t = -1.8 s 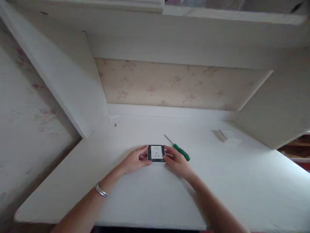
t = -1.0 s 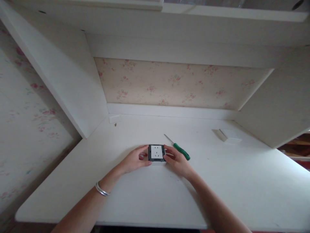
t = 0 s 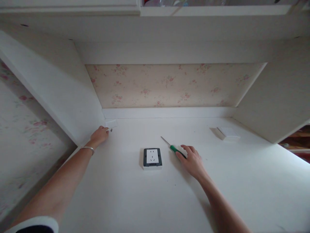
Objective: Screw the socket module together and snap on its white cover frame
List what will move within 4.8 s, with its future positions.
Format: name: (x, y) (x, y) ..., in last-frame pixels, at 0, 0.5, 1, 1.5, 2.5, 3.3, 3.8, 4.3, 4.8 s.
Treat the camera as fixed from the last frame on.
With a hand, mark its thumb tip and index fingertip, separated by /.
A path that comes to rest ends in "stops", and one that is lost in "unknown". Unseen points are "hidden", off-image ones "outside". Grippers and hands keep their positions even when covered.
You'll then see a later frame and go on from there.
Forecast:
small metal screw: (111, 131) (111, 131) (109, 132) (110, 136) hidden hidden hidden hidden (144, 156)
left hand: (108, 131)/(109, 130) (110, 131)/(112, 130) (110, 132)/(110, 132) (113, 135)/(114, 134) (144, 156)/(149, 149) (144, 156)/(148, 151) (144, 156)/(147, 155) (145, 155)/(147, 155) (143, 158)/(147, 157)

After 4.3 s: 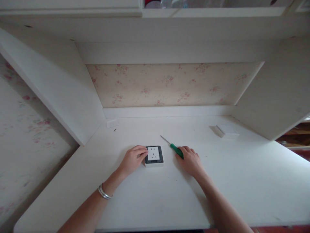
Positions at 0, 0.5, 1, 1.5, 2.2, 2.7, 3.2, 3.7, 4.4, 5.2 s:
green-handled screwdriver: (173, 147) (173, 147) (174, 147) (180, 131) (150, 136) (149, 137) (145, 140) (147, 140) (146, 141) (149, 140)
left hand: (147, 153)/(149, 153) (145, 155)/(149, 154) (147, 162)/(149, 153) (148, 167)/(147, 147) (150, 167)/(148, 146) stops
right hand: (178, 154)/(178, 149) (178, 154)/(178, 149) (178, 153)/(178, 148) (187, 127)/(197, 120) (148, 129)/(150, 119) (146, 132)/(148, 121) (148, 140)/(138, 127) (151, 134)/(141, 126) (148, 133)/(141, 126) (146, 134)/(145, 126)

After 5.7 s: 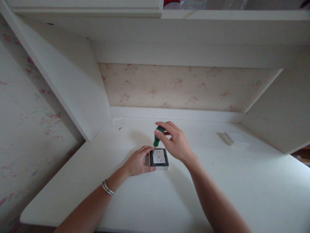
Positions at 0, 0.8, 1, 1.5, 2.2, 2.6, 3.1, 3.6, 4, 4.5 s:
green-handled screwdriver: (156, 142) (150, 142) (147, 142) (147, 141) (149, 141) (151, 140) (151, 140) stops
right hand: (158, 133)/(155, 126) (146, 136)/(142, 129) (146, 134)/(141, 129) (138, 139)/(148, 129) (146, 141)/(147, 132) (149, 143)/(147, 131) (148, 140)/(151, 132) (141, 140)/(139, 128) (145, 143)/(143, 133) (142, 138)/(148, 128)

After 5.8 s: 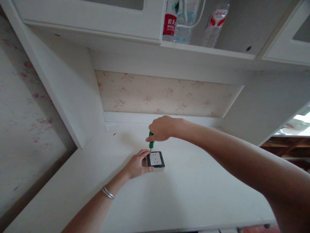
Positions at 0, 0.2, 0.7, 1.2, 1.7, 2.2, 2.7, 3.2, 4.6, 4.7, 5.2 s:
green-handled screwdriver: (151, 144) (151, 145) (149, 144) (149, 145) (149, 144) (151, 144) (153, 144) (152, 144) (159, 135) (167, 137) (184, 144)
small metal screw: (114, 134) (114, 134) (114, 134) (114, 134) (114, 134) (114, 134) (114, 134) (114, 134) (114, 134) (114, 134) (122, 135)
left hand: (153, 170)/(152, 153) (154, 169)/(152, 153) (153, 169)/(152, 153) (153, 170)/(152, 153) (153, 170)/(152, 154) (154, 170)/(152, 153) (153, 170)/(152, 154) (153, 170)/(153, 154) (141, 150)/(140, 146) (129, 141)/(128, 142) (116, 135)/(115, 136)
right hand: (148, 141)/(155, 133) (150, 145)/(148, 135) (146, 144)/(151, 134) (141, 145)/(149, 136) (150, 143)/(150, 133) (152, 146)/(147, 136) (148, 141)/(156, 133) (151, 146)/(155, 135) (163, 132)/(165, 130) (173, 133)/(174, 133) (196, 143)/(193, 144)

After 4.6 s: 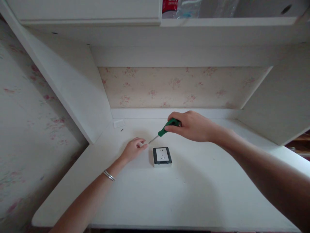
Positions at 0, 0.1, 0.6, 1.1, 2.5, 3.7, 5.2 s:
green-handled screwdriver: (163, 131) (172, 133) (193, 139) (193, 140) (186, 147) stops
small metal screw: (122, 129) (122, 129) (129, 131) (136, 132) (160, 148) hidden hidden
left hand: (147, 145)/(146, 142) (135, 137)/(135, 137) (123, 130)/(122, 132) (134, 134)/(136, 132) (160, 149)/(160, 147) (169, 153)/(173, 153) (169, 155)/(173, 155)
right hand: (167, 128)/(170, 125) (179, 129)/(180, 129) (207, 139)/(204, 140) (205, 142)/(203, 144) (197, 145)/(195, 147) stops

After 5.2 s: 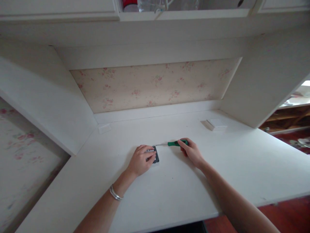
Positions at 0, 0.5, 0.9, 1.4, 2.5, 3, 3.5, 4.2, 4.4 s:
green-handled screwdriver: (171, 144) (179, 140) (175, 132) (158, 132) (157, 134) stops
left hand: (154, 155)/(158, 154) (151, 160)/(150, 146) (151, 169)/(148, 148) (152, 167)/(148, 147) stops
right hand: (179, 140)/(178, 143) (189, 135)/(187, 137) (181, 122)/(181, 123) (156, 119)/(159, 121) (155, 121)/(158, 124) stops

